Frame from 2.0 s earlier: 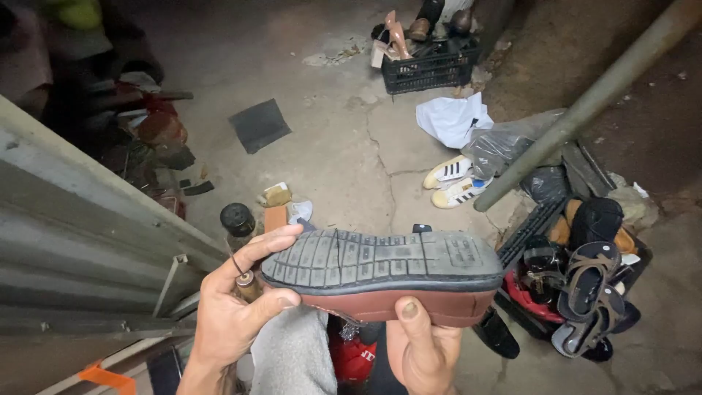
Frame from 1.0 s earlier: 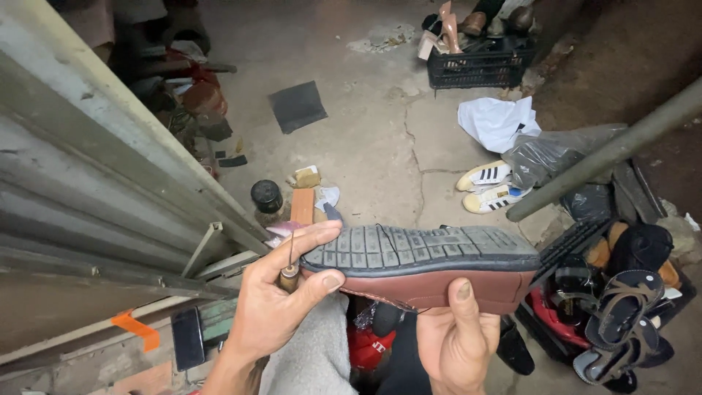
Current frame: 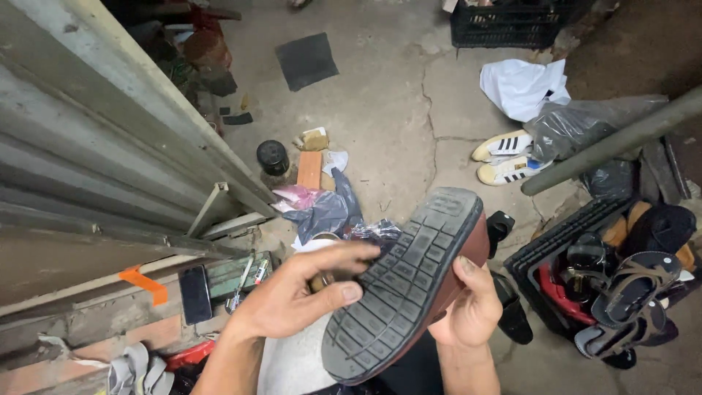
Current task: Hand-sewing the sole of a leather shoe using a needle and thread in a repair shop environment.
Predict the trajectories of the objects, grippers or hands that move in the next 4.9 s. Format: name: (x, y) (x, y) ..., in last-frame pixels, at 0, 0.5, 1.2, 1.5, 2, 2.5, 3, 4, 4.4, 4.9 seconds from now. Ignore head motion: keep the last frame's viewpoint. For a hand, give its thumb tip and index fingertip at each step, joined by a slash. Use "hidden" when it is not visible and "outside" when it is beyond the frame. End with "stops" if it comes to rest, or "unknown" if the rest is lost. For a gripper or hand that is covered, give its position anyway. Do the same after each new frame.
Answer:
brown leather loafer: (408, 283) (418, 269) (425, 287) (426, 267) (432, 270) (429, 282) (420, 293) (426, 263) (471, 259) (466, 266)
wooden-handled sewing awl: (320, 282) (284, 277) (314, 292) (295, 280) (354, 321) (339, 312) (332, 310) (322, 301) (318, 306) (325, 310)
left hand: (357, 290)/(377, 250) (318, 278)/(327, 275) (349, 301)/(351, 306) (331, 285)/(338, 280) (384, 305)/(405, 285) (375, 296)/(381, 293) (377, 301)/(375, 297) (368, 312)/(370, 271) (357, 317)/(367, 278) (365, 318)/(379, 282)
right hand: (463, 258)/(455, 213) (452, 260)/(459, 225) (459, 270)/(449, 237) (434, 286)/(440, 261) (407, 297)/(414, 273) (389, 309)/(384, 292) (380, 315)/(384, 284) (426, 343)/(428, 273) (413, 316)/(438, 267) (431, 315)/(447, 265)

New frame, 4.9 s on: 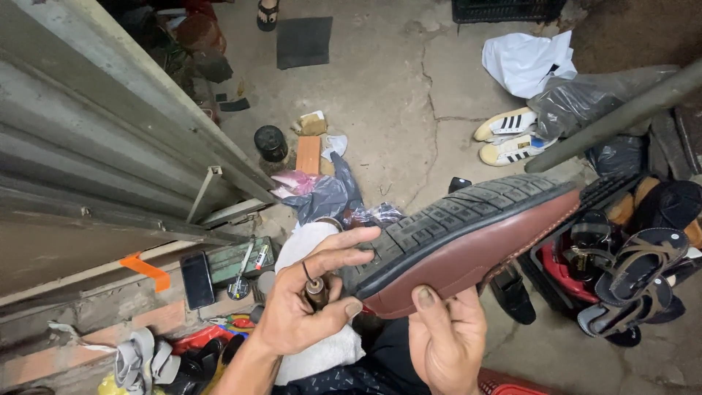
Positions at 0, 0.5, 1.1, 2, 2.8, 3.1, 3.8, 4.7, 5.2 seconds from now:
brown leather loafer: (461, 244) (506, 252) (473, 241) (447, 230) (425, 238) (422, 248) (384, 258) (405, 285) (405, 289)
wooden-handled sewing awl: (315, 289) (329, 300) (352, 310) (283, 319) hidden hidden hidden hidden hidden
left hand: (357, 297)/(370, 260) (357, 280)/(382, 264) (356, 296)/(396, 268) (332, 291)/(331, 283) (250, 280)/(270, 288) (228, 302)/(231, 297) (260, 271)/(253, 270) unknown
right hand: (425, 293)/(442, 243) (417, 293)/(434, 268) (417, 289)/(418, 256) (403, 288)/(422, 247) (403, 283)/(405, 253) (408, 282)/(409, 253) (370, 306)/(366, 290) (421, 337)/(409, 317) (425, 343)/(413, 337)

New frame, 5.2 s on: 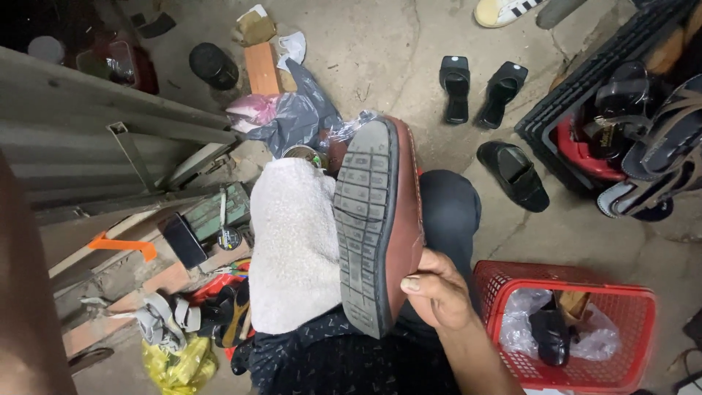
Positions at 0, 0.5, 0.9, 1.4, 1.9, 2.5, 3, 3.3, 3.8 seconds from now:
brown leather loafer: (378, 225) (389, 222) (418, 239) (394, 242) (374, 235) (360, 234) (372, 240) (369, 243) (364, 229)
wooden-handled sewing awl: hidden hidden hidden hidden (287, 266) (292, 283) (241, 288) (186, 297) (292, 275)
black sewing thread: (356, 214) (368, 205) (404, 236) (296, 229) hidden hidden (305, 257) (300, 218) hidden
right hand: (409, 282)/(394, 278) (416, 279)/(396, 267) (457, 280)/(439, 279) (426, 287)/(402, 267) (400, 282)/(377, 268) (377, 278)/(368, 250) (405, 253)/(391, 235) (399, 254)/(388, 243) (394, 248)/(387, 239)

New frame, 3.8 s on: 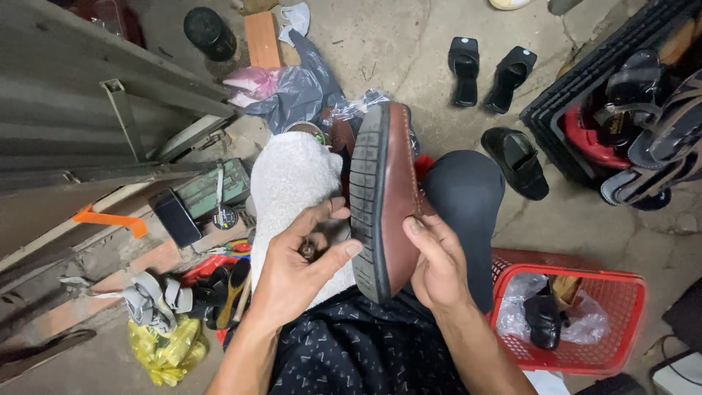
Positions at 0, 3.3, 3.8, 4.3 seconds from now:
brown leather loafer: (384, 203) (259, 309) (353, 208) (376, 218)
wooden-handled sewing awl: (309, 248) (249, 244) (270, 264) (291, 283)
black sewing thread: hidden (277, 312) (306, 277) (333, 245)
left hand: (354, 247)/(342, 204) (244, 255)/(287, 256) (317, 237)/(323, 246) (339, 267)/(346, 242)

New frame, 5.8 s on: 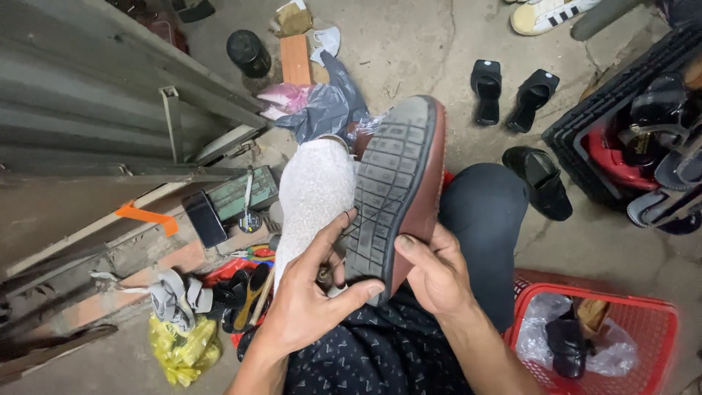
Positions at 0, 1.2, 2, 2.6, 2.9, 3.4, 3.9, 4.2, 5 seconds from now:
brown leather loafer: (397, 197) (381, 224) (390, 234) (384, 271) (390, 278) (394, 269) (397, 264) (391, 257) (394, 250)
wooden-handled sewing awl: (327, 274) (315, 276) (319, 290) (226, 260) (267, 230) (357, 263) (365, 254) (361, 244) (370, 235)
black sewing thread: hidden (335, 240) (345, 254) (307, 231) (322, 225) (336, 228) (343, 223) (341, 223) (344, 218)
left hand: (376, 285)/(352, 211) (361, 281)/(342, 215) (371, 299)/(349, 236) (255, 241)/(259, 228) (270, 248)/(272, 231) (337, 287)/(350, 266) (344, 276)/(362, 254) (336, 267)/(359, 245) (346, 257)/(374, 233)
right hand: (404, 240)/(394, 214) (380, 260)/(384, 274) (392, 273)/(377, 244) (386, 288)/(397, 290) (385, 305)/(390, 304) (389, 289)/(411, 299) (389, 283)/(386, 281) (380, 271)/(388, 286) (383, 262)/(389, 273)

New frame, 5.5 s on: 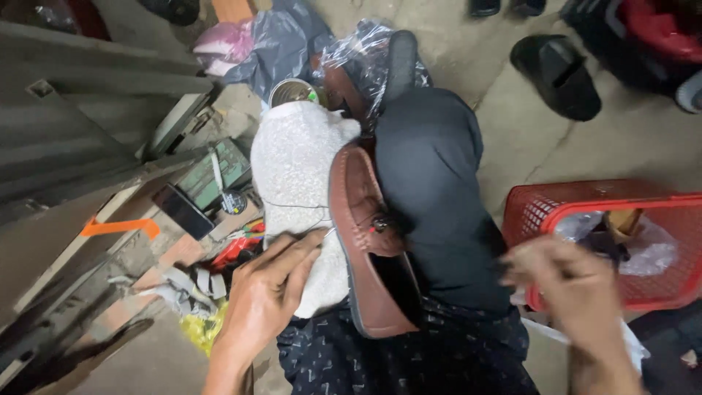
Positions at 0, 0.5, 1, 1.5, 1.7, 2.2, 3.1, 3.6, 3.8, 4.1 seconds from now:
brown leather loafer: (371, 241) (371, 241) (371, 241) (371, 241) (371, 241) (387, 250) (396, 241) stops
wooden-handled sewing awl: (324, 233) (322, 238) (315, 243) (333, 237) (330, 238) (337, 242) (349, 224) (345, 224) (330, 229) (244, 256)
black sewing thread: (298, 206) (298, 206) (298, 206) (298, 206) (298, 206) (298, 206) (298, 206) (298, 206) (324, 203) (324, 222)
left hand: (313, 256)/(324, 231) (316, 261)/(324, 234) (308, 264)/(319, 242) (324, 260)/(334, 233) (321, 259)/(332, 238) (329, 261)/(336, 246) (314, 244)/(345, 230) (358, 232)/(331, 237) (351, 234)/(310, 254) (272, 257)/(247, 274)
right hand: (518, 252)/(511, 259) (419, 262)/(419, 240) (660, 309)/(649, 300) (431, 263)/(433, 238) (459, 306)/(450, 290) (415, 264)/(397, 251) (395, 247)/(379, 239) (417, 257)/(399, 239) (411, 251)/(393, 239) (435, 268)/(415, 257)

